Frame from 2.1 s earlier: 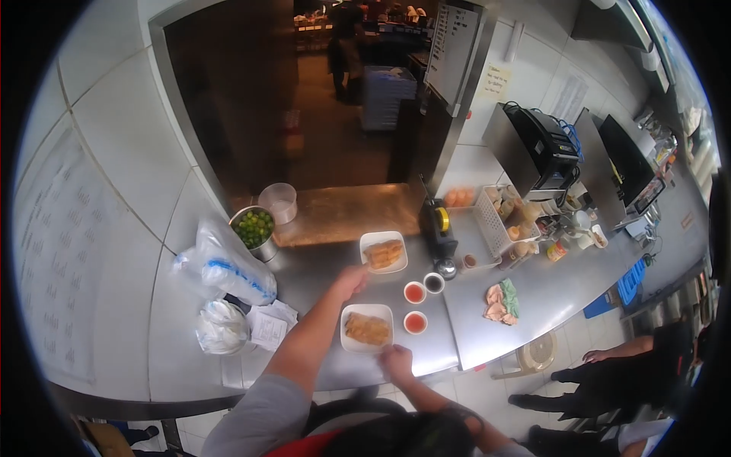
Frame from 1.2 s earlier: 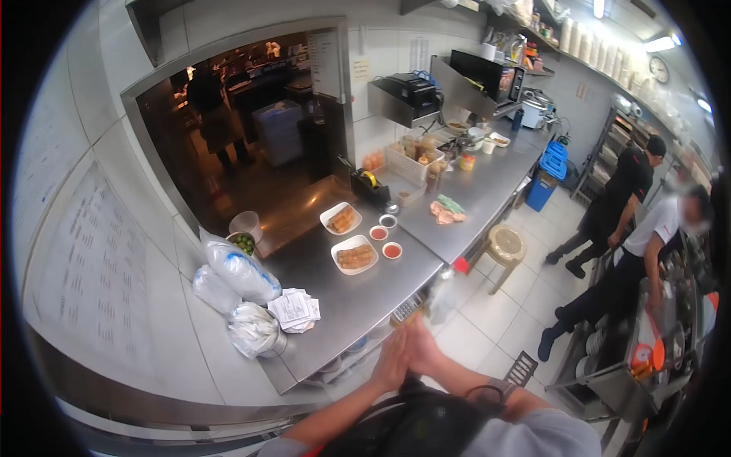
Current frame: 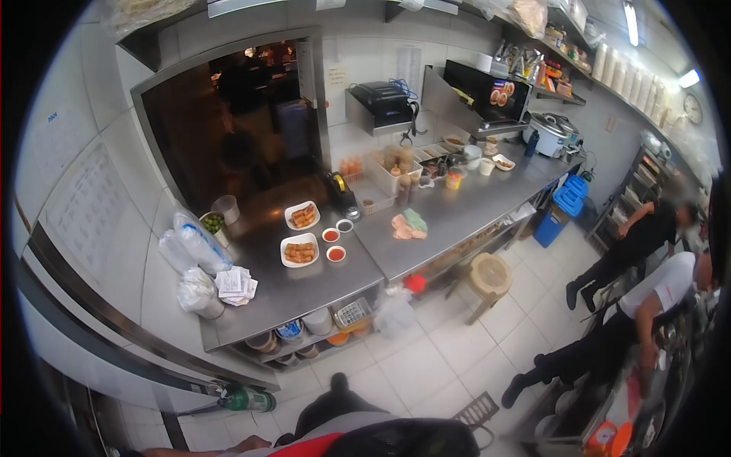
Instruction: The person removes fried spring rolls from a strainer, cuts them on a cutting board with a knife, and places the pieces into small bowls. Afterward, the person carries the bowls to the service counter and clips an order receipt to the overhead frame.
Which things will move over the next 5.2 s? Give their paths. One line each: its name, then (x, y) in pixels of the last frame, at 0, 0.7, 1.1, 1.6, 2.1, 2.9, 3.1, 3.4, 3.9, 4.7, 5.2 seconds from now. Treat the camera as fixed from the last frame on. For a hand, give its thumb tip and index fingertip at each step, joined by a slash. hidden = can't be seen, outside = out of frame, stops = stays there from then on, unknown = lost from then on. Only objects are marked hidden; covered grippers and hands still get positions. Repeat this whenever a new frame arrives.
left hand: (263, 446)/(262, 444) (314, 355)/(312, 357) (320, 359)/(318, 362) (366, 373)/(365, 379) (373, 385)/(372, 389) (353, 361)/(350, 361) (354, 361)/(350, 357) (363, 360)/(362, 362) (362, 352)/(360, 353) (402, 284)/(400, 288) (412, 223)/(410, 221)
right hand: (445, 418)/(447, 420) (437, 353)/(438, 354) (442, 307)/(440, 310) (455, 280)/(454, 284) (449, 291)/(447, 293) (463, 319)/(463, 321) (460, 314)/(458, 314) (449, 300)/(450, 304) (468, 243)/(464, 246) (473, 229)/(470, 228) (474, 212)/(471, 215)

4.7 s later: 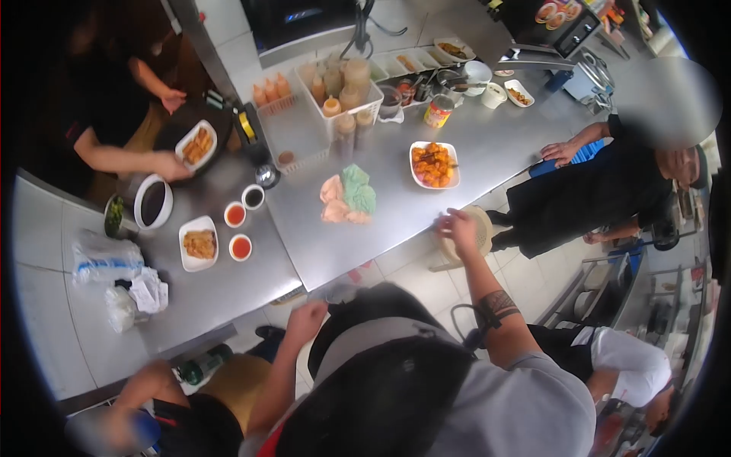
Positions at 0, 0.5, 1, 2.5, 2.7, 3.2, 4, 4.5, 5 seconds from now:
green cloth: (359, 191) (359, 191) (383, 159) (383, 162) (379, 167) (364, 179) stops
left hand: (324, 308)/(323, 307) (351, 202)/(347, 197) (384, 155)/(380, 149) (383, 157)/(386, 152) (378, 168)/(381, 164) (376, 203)/(371, 193) (426, 197)/(421, 197) (405, 184)/(402, 184) (387, 204)/(383, 210)
right hand: (451, 216)/(448, 208) (460, 182)/(453, 182) (462, 171)/(454, 168) (463, 166)/(454, 164) (463, 165)/(454, 164) (468, 153)/(461, 153) (444, 69)/(443, 67) (444, 74)/(443, 71) (426, 63)/(423, 62)

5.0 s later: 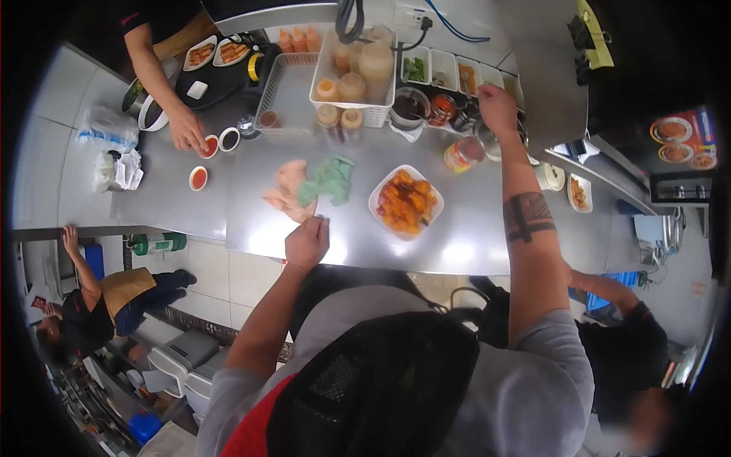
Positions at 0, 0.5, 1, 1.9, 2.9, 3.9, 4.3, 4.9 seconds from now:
metal spoon: hidden hidden hidden hidden (496, 121) (446, 206) (445, 203) (470, 139)
right hand: (481, 92)/(481, 89) (483, 84)/(485, 85) (482, 86)/(481, 87) (497, 98)/(496, 103) (500, 101)/(500, 103) (473, 224)/(468, 216) (472, 219)/(467, 212) (495, 166)/(491, 159)

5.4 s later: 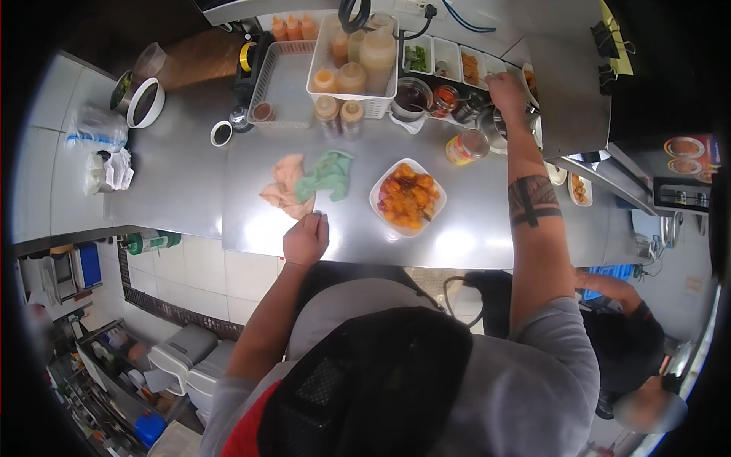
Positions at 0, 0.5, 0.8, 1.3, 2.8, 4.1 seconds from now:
metal spoon: (474, 113) (472, 92) (470, 81) (484, 101) (466, 170) hidden
left hand: (325, 218)/(320, 220) (324, 218)/(320, 220) (325, 218)/(320, 220) (325, 219)/(321, 218) (325, 220)/(321, 219) (328, 191)/(325, 187)
right hand: (488, 75)/(496, 78) (455, 88)/(456, 92) (473, 84)/(474, 77) (509, 115)/(503, 110) (504, 183)/(494, 177) (450, 241)/(446, 238)

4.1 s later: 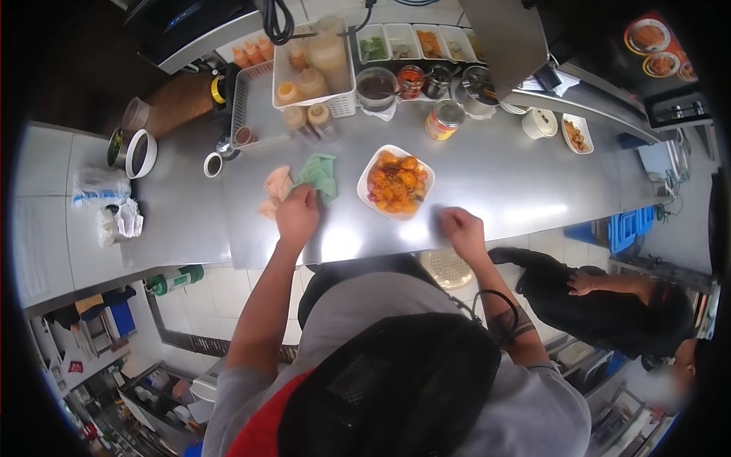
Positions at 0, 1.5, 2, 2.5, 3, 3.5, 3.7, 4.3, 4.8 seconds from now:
white bowl of orange glazed food: (395, 182) (379, 188) (380, 187) (378, 187) stops
green cloth: (318, 175) (426, 188) (452, 209) (446, 193) (443, 192) (444, 206) (443, 206) (441, 187) (440, 182)
left hand: (315, 194)/(312, 191) (343, 191)/(347, 186) (345, 192)/(349, 188) (343, 198)/(346, 194) (342, 199)/(346, 194) (343, 200)/(347, 195) (342, 199)/(347, 194) (341, 205)/(345, 198) (341, 210)/(344, 203)
right hand: (447, 217)/(443, 215) (407, 159)/(397, 153) (457, 194)/(446, 189) (462, 162)/(462, 160) (455, 171)/(458, 167) (416, 169)/(405, 164) (423, 173)/(409, 170) (450, 159)/(445, 157) (446, 173)/(448, 174)

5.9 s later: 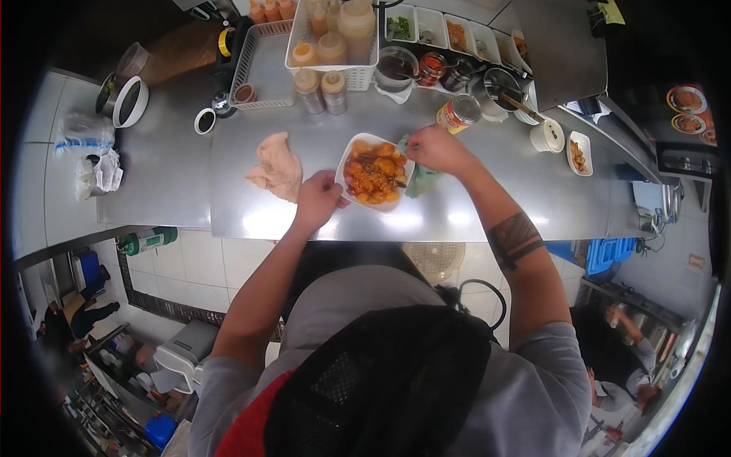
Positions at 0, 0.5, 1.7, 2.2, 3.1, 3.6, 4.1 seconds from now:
white bowl of orange glazed food: (375, 171) (375, 173) (370, 174) (344, 181) (158, 151) (164, 94) (165, 92)
green cloth: (418, 171) (421, 173) (430, 176) (415, 194) (410, 167) (414, 183) (414, 183)
left hand: (337, 186)/(342, 180) (338, 187)/(342, 180) (337, 193)/(342, 186) (316, 207)/(322, 202) (155, 175)/(161, 173) (153, 114)/(159, 113) (167, 148)/(167, 141)
right hand: (412, 149)/(414, 148) (416, 143)/(410, 137) (420, 197)/(417, 190) (421, 193)/(418, 189) (375, 187)/(397, 165) (331, 223)/(347, 205) (278, 203)/(283, 189)

